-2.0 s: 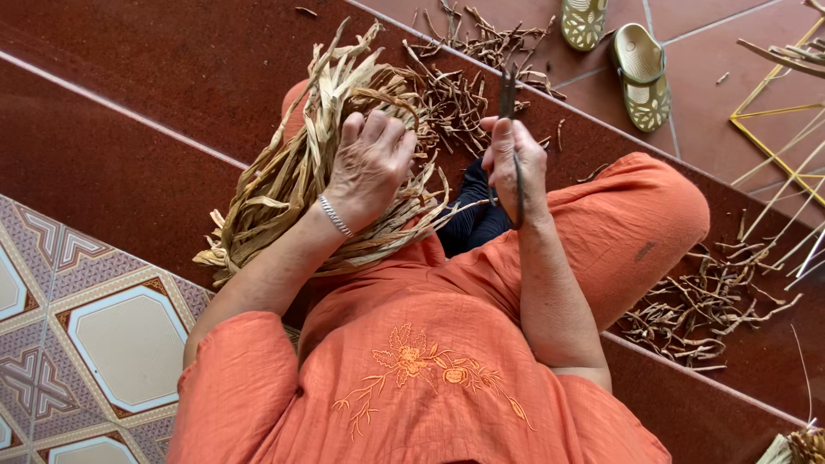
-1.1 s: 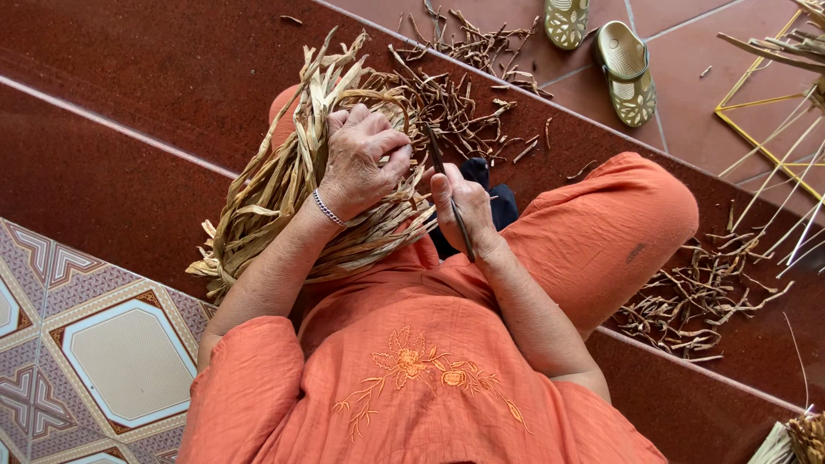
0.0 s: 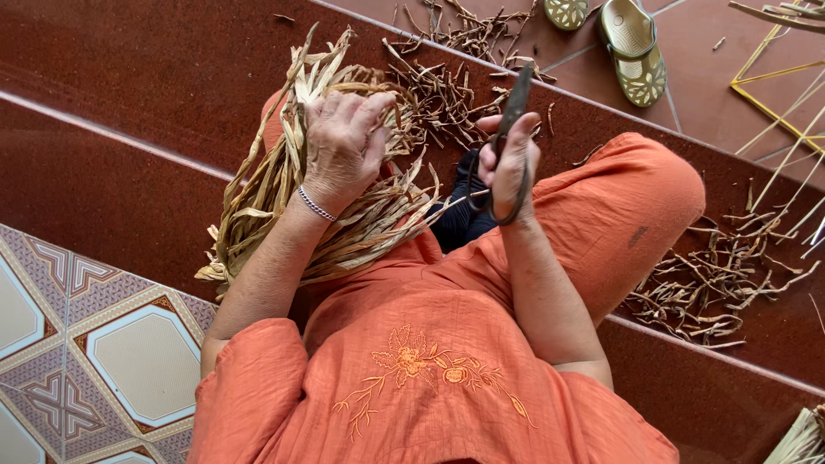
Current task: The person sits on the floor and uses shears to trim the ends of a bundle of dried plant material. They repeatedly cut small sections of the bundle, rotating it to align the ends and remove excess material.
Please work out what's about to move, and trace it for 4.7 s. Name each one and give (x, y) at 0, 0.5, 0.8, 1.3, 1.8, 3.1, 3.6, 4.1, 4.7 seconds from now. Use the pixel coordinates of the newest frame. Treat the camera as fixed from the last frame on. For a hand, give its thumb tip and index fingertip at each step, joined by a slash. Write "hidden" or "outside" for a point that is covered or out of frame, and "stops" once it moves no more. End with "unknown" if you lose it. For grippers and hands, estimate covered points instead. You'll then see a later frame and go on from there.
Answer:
tied bundle of dried plant stalks: (297, 178) (317, 175) (304, 170) (302, 174) (291, 169) (286, 162) (286, 164) (294, 164) (286, 164)
black metal shears: (507, 135) (505, 140) (524, 137) (493, 152) (539, 124) (449, 167) (436, 141) (439, 144) (479, 140)
left hand: (383, 118)/(394, 105) (392, 140)/(380, 119) (399, 109)/(403, 104) (419, 105)/(410, 88) (405, 156)/(397, 96) (386, 136)/(391, 137) (395, 144)/(398, 136) (387, 151)/(385, 136) (383, 152)/(380, 136)
right hand: (535, 106)/(477, 119) (532, 113)/(477, 120) (550, 122)/(495, 119) (479, 153)/(475, 124) (558, 118)/(519, 103) (428, 171)/(447, 143) (411, 132)/(408, 130) (416, 157)/(414, 148) (464, 134)/(446, 132)

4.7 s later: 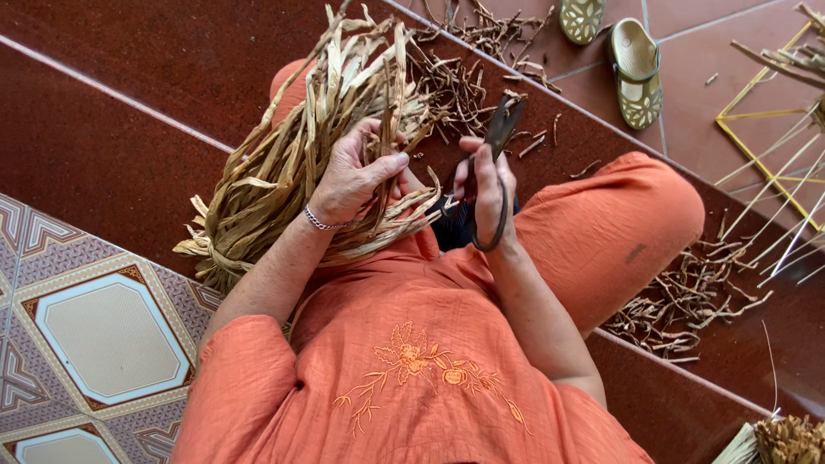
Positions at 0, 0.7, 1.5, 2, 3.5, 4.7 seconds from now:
black metal shears: (492, 157) (488, 168) (555, 163) (481, 178) (446, 187) (452, 159)
left hand: (401, 157)/(398, 141) (412, 161)/(406, 131) (421, 181)/(415, 174) (400, 159)/(408, 156) (380, 167)/(376, 141) (354, 152)/(351, 138)
right hand: (481, 150)/(461, 144) (499, 166)/(462, 170) (587, 161)/(536, 139) (469, 183)/(461, 159) (446, 179)/(423, 179) (420, 147)/(423, 145)

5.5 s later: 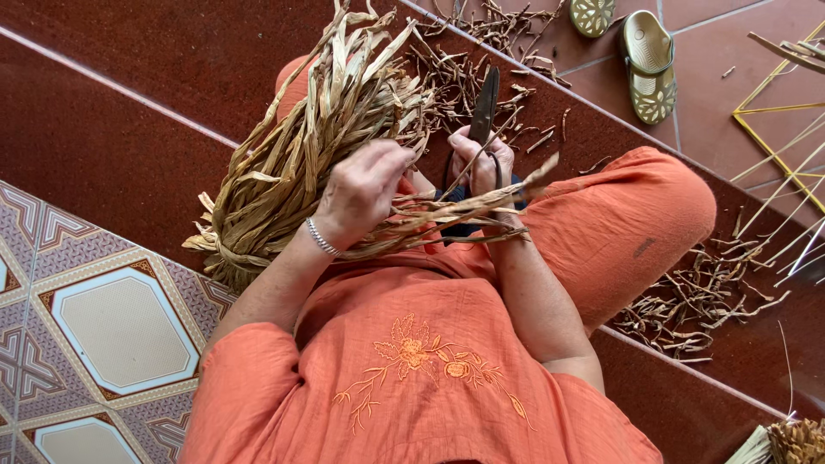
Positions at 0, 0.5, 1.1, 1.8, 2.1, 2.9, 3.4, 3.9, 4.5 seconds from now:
tied bundle of dried plant stalks: (316, 157) (313, 158) (318, 155) (317, 154) (315, 157) (320, 167) (313, 166) (325, 173) (324, 151)
black metal shears: (480, 142) (477, 156) (452, 173) (448, 171) (489, 140) (433, 156) (403, 142) (472, 115) (457, 132)
left hand: (413, 170)/(416, 156) (396, 136)/(390, 141) (408, 154)/(415, 140) (409, 154)/(417, 144) (417, 159)/(421, 142) (342, 147)/(310, 108) (337, 153)/(312, 113) (375, 132)/(330, 76) (320, 100)/(319, 77)
right hand: (450, 126)/(450, 126) (450, 143)/(451, 151) (433, 169)/(426, 169) (432, 170)/(438, 178) (490, 121)/(478, 128) (409, 175)/(426, 128) (380, 148)/(399, 117) (475, 114)/(449, 116) (445, 133)/(434, 116)

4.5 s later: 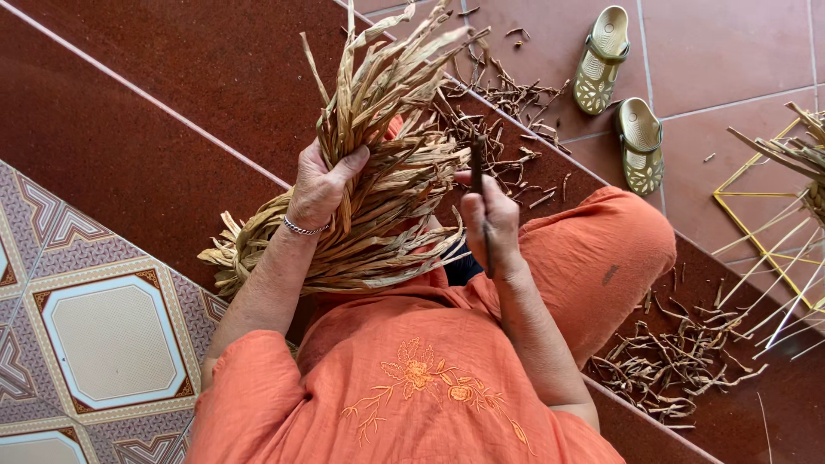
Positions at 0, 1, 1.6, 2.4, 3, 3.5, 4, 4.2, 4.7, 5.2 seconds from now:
tied bundle of dried plant stalks: (361, 193) (360, 195) (358, 198) (366, 205) (370, 206) (370, 206) (372, 207) stops
black metal shears: (480, 191) (462, 191) (453, 196) (461, 198) (464, 200) (464, 198) (471, 192) (474, 192) (513, 185) (486, 171)
left hand: (364, 151)/(366, 132) (381, 173)/(373, 133) (378, 165)/(376, 140) (384, 174)/(385, 155) (390, 177)/(390, 159) (395, 176)/(397, 162) (397, 178)/(400, 166) (399, 178)/(403, 165) (399, 168)/(405, 153) (406, 176)/(412, 162)
right hand: (472, 191)/(459, 174) (432, 204)/(460, 169) (442, 204)/(452, 181) (463, 201)/(445, 170) (461, 201)/(448, 189) (451, 205)/(455, 173) (460, 195)/(464, 170) (467, 197)/(460, 184) (503, 186)/(497, 158) (455, 196)/(494, 146)

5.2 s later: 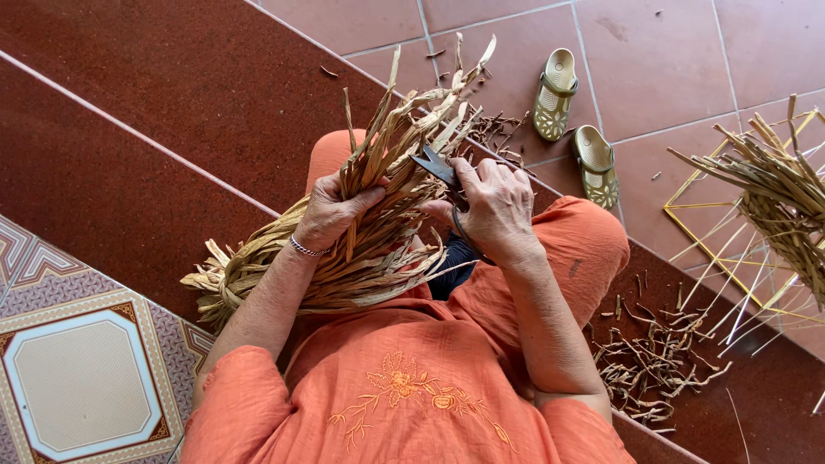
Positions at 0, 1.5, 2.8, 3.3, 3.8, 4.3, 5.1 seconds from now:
tied bundle of dried plant stalks: (346, 229) (329, 236) (344, 243) (356, 223) (357, 242) (356, 241) (349, 238)
black metal shears: (451, 184) (447, 231) (498, 221) (522, 211) (521, 206) (515, 206) (512, 205)
left hand: (379, 193)/(384, 180) (430, 202)/(432, 195) (401, 167)/(354, 141) (402, 169)/(405, 127) (407, 196)/(416, 158) (409, 207)/(419, 171) (405, 202)/(415, 165)
right hand: (424, 208)/(458, 162) (431, 230)/(441, 207) (511, 215)/(475, 213) (539, 204)/(498, 196) (513, 201)/(509, 181) (500, 202)/(521, 180) (496, 202)/(514, 175)

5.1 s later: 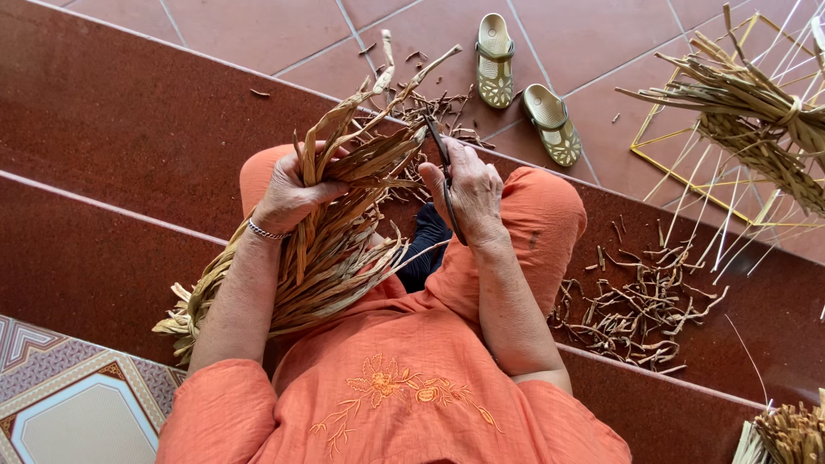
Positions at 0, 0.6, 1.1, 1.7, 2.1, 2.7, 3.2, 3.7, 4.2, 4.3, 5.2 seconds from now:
tied bundle of dried plant stalks: (313, 241) (305, 237) (305, 237) (275, 232) (295, 147) (442, 159) (433, 200) (441, 208) (436, 193) (435, 193) (444, 188)
black metal shears: (445, 168) (477, 162) (457, 148) (441, 154) (480, 154) (542, 174) (566, 241) (571, 240) (598, 214) (577, 202) (595, 211)
left hand: (342, 190)/(342, 151) (311, 166)/(285, 117) (208, 353)/(269, 356) (127, 298)/(147, 270) (235, 155)/(231, 136) (452, 191)/(456, 149) (433, 233)/(442, 202) (447, 237)/(458, 200) (437, 209)/(448, 178) (437, 209)/(448, 176) (445, 206)/(451, 172)
right hand: (424, 167)/(442, 139) (469, 153)/(458, 155) (449, 131)/(446, 139) (423, 135)/(429, 140) (488, 103)/(449, 110) (507, 160)/(516, 153) (545, 246)/(546, 204) (545, 248)/(581, 209) (600, 219)/(569, 190) (585, 212)/(551, 181) (596, 214)/(556, 197)

